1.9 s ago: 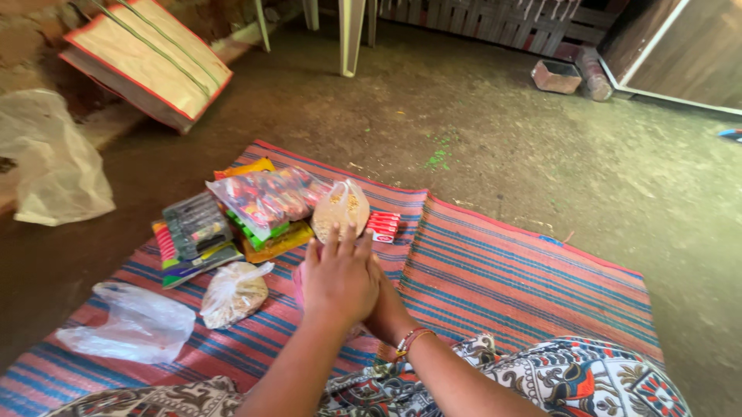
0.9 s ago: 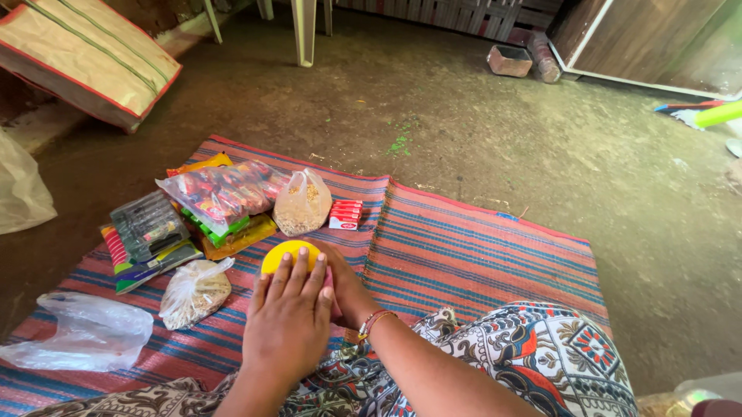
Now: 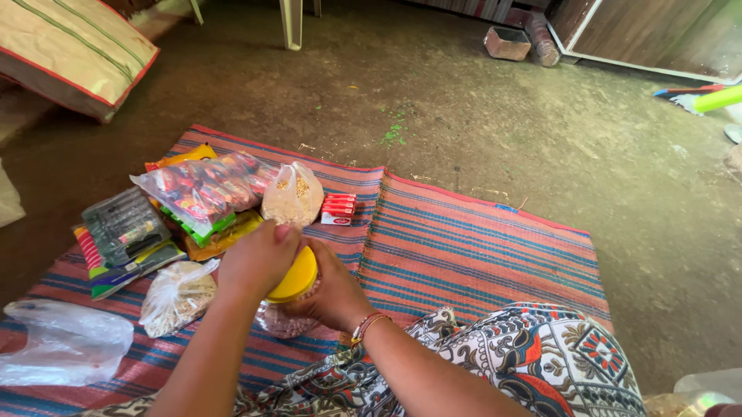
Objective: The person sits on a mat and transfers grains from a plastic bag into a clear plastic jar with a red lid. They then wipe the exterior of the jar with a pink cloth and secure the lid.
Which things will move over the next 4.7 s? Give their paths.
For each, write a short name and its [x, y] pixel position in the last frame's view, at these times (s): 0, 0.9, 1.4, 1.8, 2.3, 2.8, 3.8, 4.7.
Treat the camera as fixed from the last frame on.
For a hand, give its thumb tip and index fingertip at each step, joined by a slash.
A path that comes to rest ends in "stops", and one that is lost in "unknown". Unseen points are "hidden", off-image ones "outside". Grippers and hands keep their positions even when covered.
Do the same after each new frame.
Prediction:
clear jar with yellow lid: [290, 295] [296, 285] [295, 311] [293, 295] [299, 300] [260, 278] [299, 286] [289, 285]
pink cloth: [282, 234] [247, 261] [223, 279] [252, 266] [292, 243] [326, 281] [281, 246] [263, 257]
left hand: [297, 231]/[276, 237] [291, 280]/[283, 242] [312, 259]/[304, 247] [322, 213]/[296, 208] [310, 243]/[267, 239] [338, 295]/[325, 268] [311, 271]/[258, 248] [312, 276]/[234, 265]
right hand: [279, 310]/[297, 238] [289, 311]/[301, 239] [286, 314]/[293, 242] [283, 307]/[293, 237] [283, 331]/[294, 245] [285, 322]/[281, 277] [275, 324]/[293, 243] [278, 326]/[296, 244]

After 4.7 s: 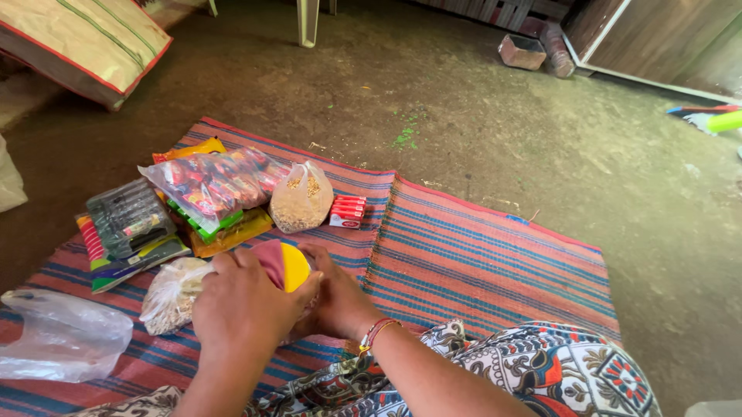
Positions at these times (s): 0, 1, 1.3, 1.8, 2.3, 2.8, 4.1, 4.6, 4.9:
clear jar with yellow lid: [294, 290] [294, 288] [295, 286] [277, 295] [280, 293] [309, 273] [321, 265] [311, 273] [306, 277]
pink cloth: [269, 259] [266, 258] [278, 251] [308, 282] [226, 283] [298, 250] [310, 236] [291, 252] [276, 263]
left hand: [319, 281]/[238, 267] [311, 279]/[239, 250] [313, 278]/[258, 229] [313, 292]/[302, 283] [216, 269]/[228, 253] [317, 263]/[296, 233] [304, 246]/[302, 226] [276, 243]/[287, 241] [259, 263]/[274, 257]
right hand: [282, 332]/[302, 247] [281, 321]/[298, 245] [283, 318]/[302, 242] [275, 329]/[287, 245] [268, 309]/[280, 227] [325, 227]/[326, 229] [317, 242]/[327, 232] [329, 234]/[327, 231] [327, 241]/[334, 224]

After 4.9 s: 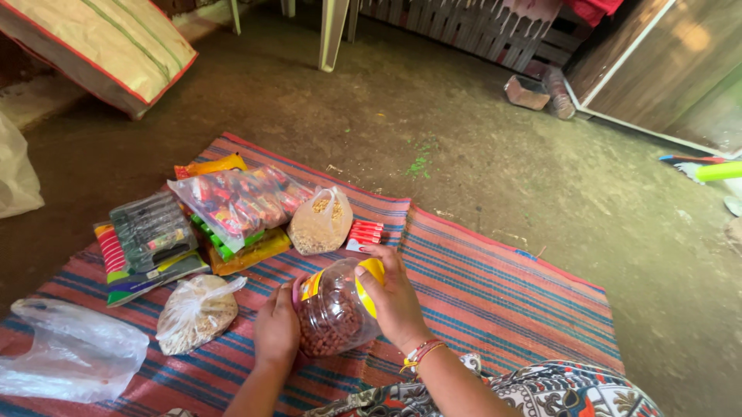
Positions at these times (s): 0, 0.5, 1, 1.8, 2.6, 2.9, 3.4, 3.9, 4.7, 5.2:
clear jar with yellow lid: [337, 306] [340, 308] [335, 315] [354, 333] [334, 326] [349, 328] [342, 336] [341, 333] [340, 351] [357, 350]
pink cloth: [298, 287] [298, 290] [299, 292] [289, 324] [291, 298] [314, 283] [323, 289] [300, 298] [306, 313] [283, 361]
left hand: [283, 287]/[296, 280] [362, 268]/[363, 256] [295, 285]/[300, 276] [353, 293]/[346, 270] [282, 294]/[288, 289] [319, 293]/[318, 278] [311, 283]/[313, 282] [291, 300]/[293, 292] [305, 306]/[307, 299] [359, 298]/[356, 280]
right hand: [361, 271]/[367, 253] [375, 264]/[367, 262] [350, 277]/[355, 268] [367, 269]/[351, 254] [375, 266]/[391, 271] [360, 275]/[365, 286] [360, 277]/[354, 291] [373, 279]/[365, 286] [365, 291]/[352, 278] [371, 281]/[363, 292]

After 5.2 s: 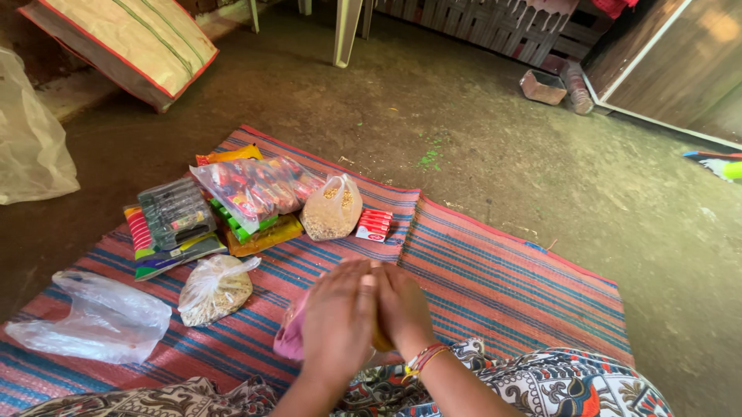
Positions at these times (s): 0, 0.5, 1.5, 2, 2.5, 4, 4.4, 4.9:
clear jar with yellow lid: [362, 330] [332, 329] [344, 306] [641, 251] outside outside outside outside
pink cloth: [291, 332] [313, 292] [276, 348] hidden hidden hidden hidden hidden
left hand: [364, 278]/[362, 262] [303, 283]/[310, 286] [393, 362]/[344, 261] outside outside outside outside outside
right hand: [377, 265]/[369, 276] [356, 268]/[348, 275] [405, 249]/[378, 279] [715, 295]/outside outside outside outside outside

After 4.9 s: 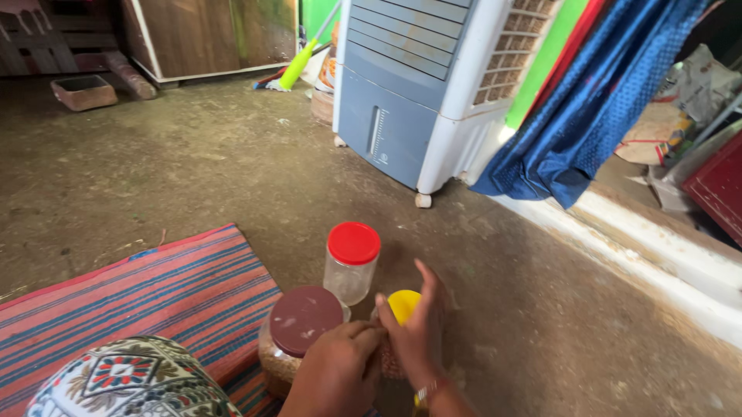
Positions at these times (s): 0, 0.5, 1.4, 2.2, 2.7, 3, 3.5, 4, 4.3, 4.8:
clear jar with yellow lid: [398, 330] [415, 331] stops
empty clear jar with red lid: [350, 263] [361, 259] outside [89, 311] [72, 317] [94, 308] stops
square clear jar of grains: [286, 353] [286, 353] [286, 353] [286, 353] [286, 353] [286, 353] [346, 363] [342, 363] [351, 358] [165, 308]
round maroon lid: [305, 319] [305, 319] [305, 319] [305, 319] [305, 319] [305, 319] [350, 304] [347, 312] [345, 308] [95, 242]
left hand: [376, 360]/[383, 335] [334, 294]/[334, 288] outside [26, 356]/[5, 318] [17, 344]/outside [92, 315]/[85, 279] [345, 336]/[331, 288] [357, 353]/[330, 283] [360, 349]/[323, 275] [123, 303]/outside
right hand: [379, 300]/[421, 263] [339, 259]/[363, 231] outside [19, 325]/[46, 265] [24, 331]/[61, 248] [105, 295]/[130, 238] [335, 316]/[359, 275] [354, 299]/[349, 287] [361, 289]/[352, 279] [82, 200]/[55, 187]

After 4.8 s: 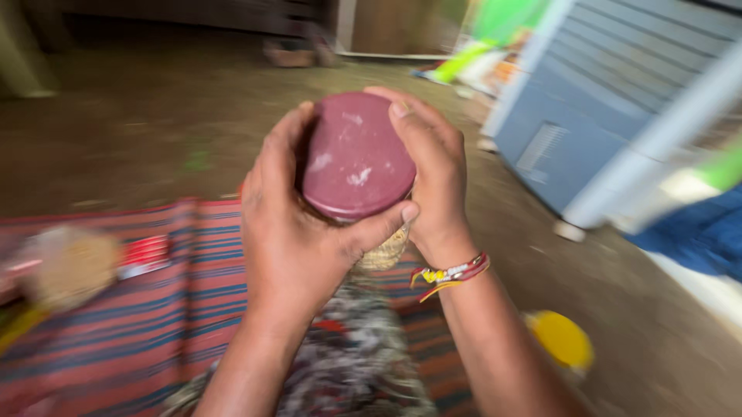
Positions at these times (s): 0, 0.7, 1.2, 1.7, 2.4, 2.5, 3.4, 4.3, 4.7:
square clear jar of grains: [369, 232] [73, 379] [29, 400] [34, 409] [57, 390] [65, 387] [83, 412] [37, 410] [24, 402]
round maroon lid: [355, 155] [14, 339] outside outside outside outside outside outside outside
left hand: [409, 212]/[304, 110] [64, 346]/outside [33, 377]/outside [47, 407]/outside [39, 368]/outside [53, 363]/outside [20, 387]/outside outside outside
right hand: [401, 109]/[368, 95] [49, 286]/[30, 293] [1, 300]/outside outside [29, 300]/outside [36, 297]/outside [50, 294]/[4, 329] [30, 305]/outside [14, 302]/outside

